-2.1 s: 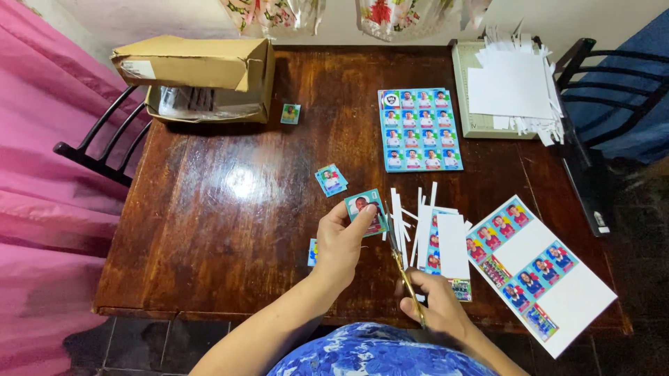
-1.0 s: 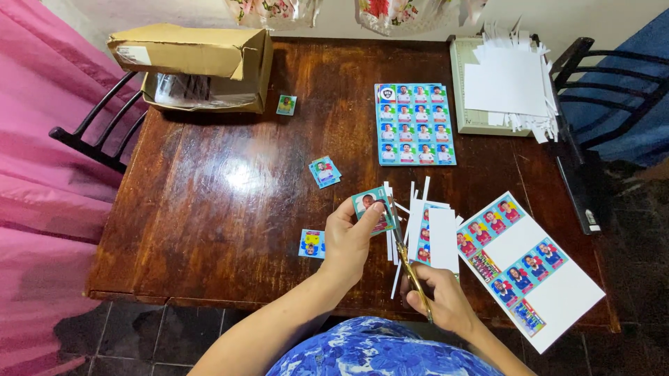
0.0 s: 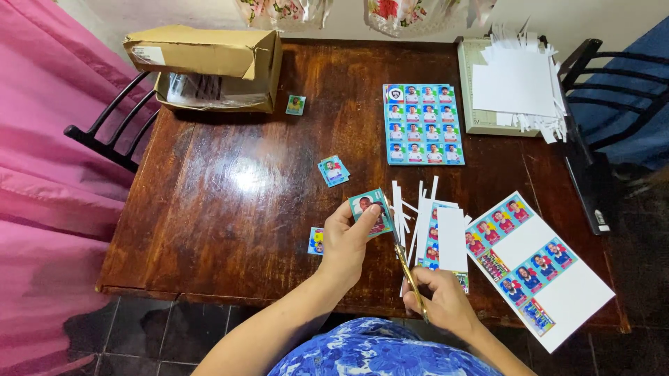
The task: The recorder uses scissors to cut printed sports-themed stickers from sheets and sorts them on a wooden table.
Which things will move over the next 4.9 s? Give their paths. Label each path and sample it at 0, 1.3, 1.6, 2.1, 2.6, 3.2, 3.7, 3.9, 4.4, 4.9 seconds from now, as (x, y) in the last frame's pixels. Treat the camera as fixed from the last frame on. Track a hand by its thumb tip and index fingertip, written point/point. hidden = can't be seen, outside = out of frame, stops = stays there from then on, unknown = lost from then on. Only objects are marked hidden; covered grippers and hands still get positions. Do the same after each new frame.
gold-handled scissors: (401, 254) (400, 251) (407, 247) (381, 243) (385, 250) (378, 279) (393, 271) (398, 275) (389, 273) (388, 226)
maroon-jersey player sticker: (371, 213) (367, 208) (307, 209) (252, 173) stops
yellow-jersey player sticker: (317, 241) (317, 241) (317, 241) (317, 241) hidden hidden (304, 253) (307, 259) (279, 303) (350, 286)
yellow-jersey player sticker: hidden hidden (338, 244) (338, 244) (338, 244) (327, 251) (324, 248) (326, 249) (291, 298) (362, 265)
left hand: (375, 209)/(379, 206) (370, 206)/(377, 202) (311, 209)/(314, 213) (257, 175)/(239, 176) (329, 257)/(331, 228) (325, 243)/(336, 239) (319, 238)/(330, 231) (311, 247)/(327, 234) (276, 312)/(288, 293) (359, 254)/(367, 243)
right hand: (402, 296)/(411, 297) (395, 284)/(404, 293) (400, 275)/(406, 284) (381, 273)/(383, 280) (386, 281)/(388, 287) (382, 300)/(402, 309) (390, 296)/(402, 309) (396, 302)/(405, 313) (391, 302)/(397, 311) (365, 265)/(369, 247)

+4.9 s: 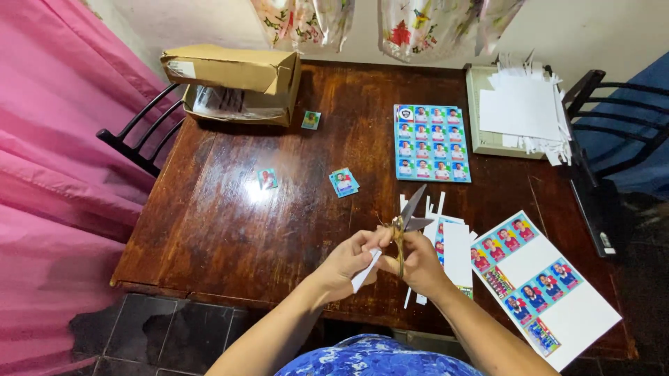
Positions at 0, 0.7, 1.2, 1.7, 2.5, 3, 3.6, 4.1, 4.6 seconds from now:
gold-handled scissors: (399, 225) (430, 230) (398, 263) (396, 260) (396, 262) (396, 264) (394, 262) (393, 263) (369, 271)
yellow-jersey player sticker: (361, 278) (333, 228) (357, 221) (357, 224) (358, 223) (361, 225) (359, 224) (362, 226) (332, 243)
yellow-jersey player sticker: (372, 261) (364, 217) (390, 212) (389, 212) (389, 212) (392, 214) (390, 214) (390, 215) (357, 225)
left hand: (370, 251)/(378, 242) (336, 223)/(336, 226) (361, 216)/(362, 217) (361, 219)/(361, 219) (362, 219)/(362, 220) (364, 221)/(362, 224) (362, 222)/(360, 226) (362, 223)/(358, 229) (328, 235)/(349, 217)
right hand: (375, 261)/(380, 244) (419, 267)/(428, 265) (402, 301)/(404, 304) (400, 298)/(408, 304) (400, 298)/(410, 305) (401, 301)/(410, 307) (397, 303)/(406, 308) (396, 305)/(406, 312) (377, 309)/(391, 313)

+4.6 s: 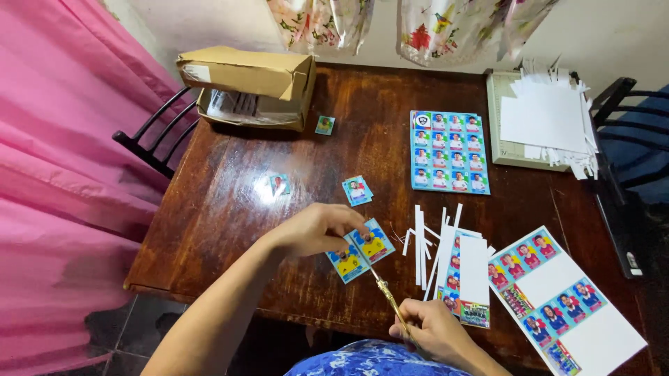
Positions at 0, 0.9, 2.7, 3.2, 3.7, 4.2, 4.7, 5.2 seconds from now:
gold-handled scissors: (383, 286) (364, 279) hidden hidden (406, 310) (381, 286) (336, 204) (338, 195)
yellow-jersey player sticker: (347, 261) (327, 246) (256, 198) stops
yellow-jersey player sticker: (372, 241) (351, 231) (314, 186) stops
white-jersey player sticker: (356, 190) (356, 190) (356, 190) (356, 190) (315, 220) (317, 222) (310, 234) (270, 233)
red-jersey player sticker: hidden hidden hidden hidden hidden hidden (320, 235) (317, 219)
left hand: (342, 250)/(364, 233) (327, 238)/(348, 220) (320, 151)/(326, 140) (354, 144)/(358, 134) (303, 237)/(313, 216) (315, 230)/(307, 209) (315, 241)/(322, 212) (273, 232)/(268, 221)
right hand: (391, 327)/(406, 331) (368, 315)/(382, 319) unknown

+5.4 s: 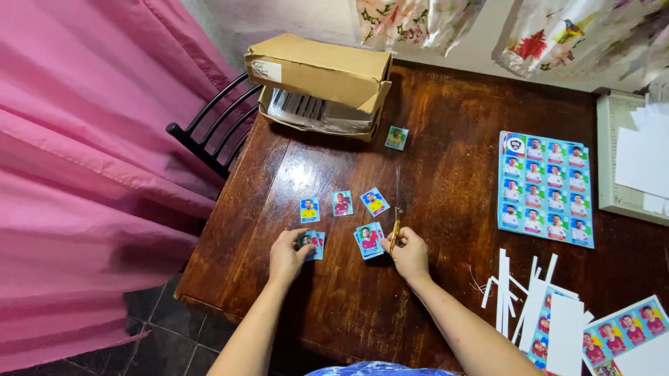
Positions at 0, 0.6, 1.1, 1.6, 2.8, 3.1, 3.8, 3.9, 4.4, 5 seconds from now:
gold-handled scissors: (397, 216) (403, 217) (404, 216) (399, 217) (407, 210) (423, 206) (421, 211) (422, 208) (417, 205) (404, 212)
white-jersey player sticker: (310, 245) (320, 239) (318, 237) (287, 243) stops
red-jersey player sticker: (369, 240) (373, 238) (372, 236) (363, 236) (373, 235) (388, 228) (386, 237) (388, 240) (386, 247) (378, 258)
left hand: (314, 247)/(306, 230) (325, 239)/(312, 234) (320, 234)/(307, 228) (328, 238)/(321, 232) (351, 245)/(349, 248) (355, 247)/(348, 238) (375, 238)/(377, 240) (376, 241)/(378, 244) (374, 246)/(374, 249) (363, 244)/(372, 246)
right hand: (382, 241)/(390, 239) (386, 240)/(392, 240) (385, 239)/(392, 238) (377, 240)/(383, 239) (383, 237)/(390, 235) (399, 229)/(406, 230) (397, 236)/(403, 234) (399, 235)/(404, 233) (397, 233)/(403, 231) (388, 242)/(394, 238)

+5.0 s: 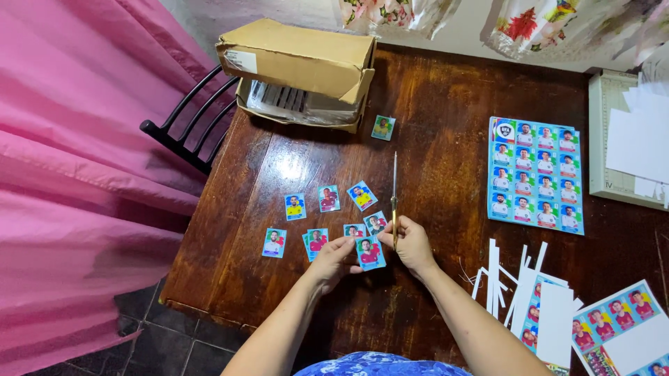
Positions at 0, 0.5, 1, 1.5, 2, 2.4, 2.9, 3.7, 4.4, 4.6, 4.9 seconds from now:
gold-handled scissors: (394, 205) (404, 201) (424, 157) (429, 215) (513, 308) (546, 339) (594, 366) (592, 353) (609, 351) (589, 336) (622, 347)
red-jersey player sticker: (369, 253) (369, 247) (400, 201) (402, 194) stops
dark-green-jersey player sticker: (355, 233) (355, 233) (355, 233) (361, 240) (365, 233) (364, 240) (366, 257) (376, 275) stops
red team photo sticker: hidden (383, 260) (311, 283) (320, 286) stops
team sticker with blank white strip: (556, 330) (556, 330) (556, 330) (556, 330) (556, 330) (556, 330) (556, 330) (556, 330) (559, 328) (558, 324) (579, 307)
left hand: (353, 239)/(362, 240) (356, 242)/(363, 245) (300, 267)/(299, 268) (353, 251)/(352, 222) (352, 239)/(347, 212) (348, 232)/(339, 216) (343, 249)/(332, 237) outside/(531, 367) outside/(544, 368) outside/(546, 372) (551, 358)/(547, 345)
right hand: (379, 236)/(385, 232) (382, 230)/(388, 228) (410, 187)/(415, 183) (419, 249)/(427, 249) (493, 346)/(498, 345) outside outside (555, 370)/outside (573, 354)/(582, 359) (561, 359)/(570, 361) (578, 356)/(588, 358)

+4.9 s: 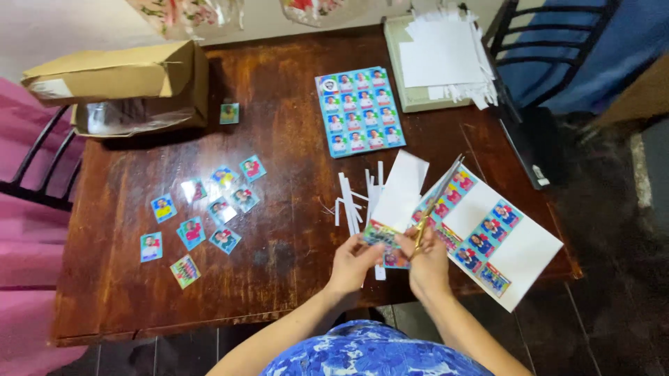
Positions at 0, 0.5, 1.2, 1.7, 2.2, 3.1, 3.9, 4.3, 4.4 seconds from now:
gold-handled scissors: (424, 217) (353, 271) (345, 261) (344, 261) stops
team sticker with blank white strip: (395, 202) (285, 197) (336, 210) (341, 216) stops
left hand: (380, 247)/(379, 240) (273, 220)/(274, 219) (309, 227)/(314, 222) stops
right hand: (400, 237)/(409, 236) (361, 302)/(362, 301) (353, 297)/(357, 300) (354, 298)/(357, 300) (355, 298)/(358, 300) (353, 299)/(356, 300) (353, 298)/(355, 300) stops

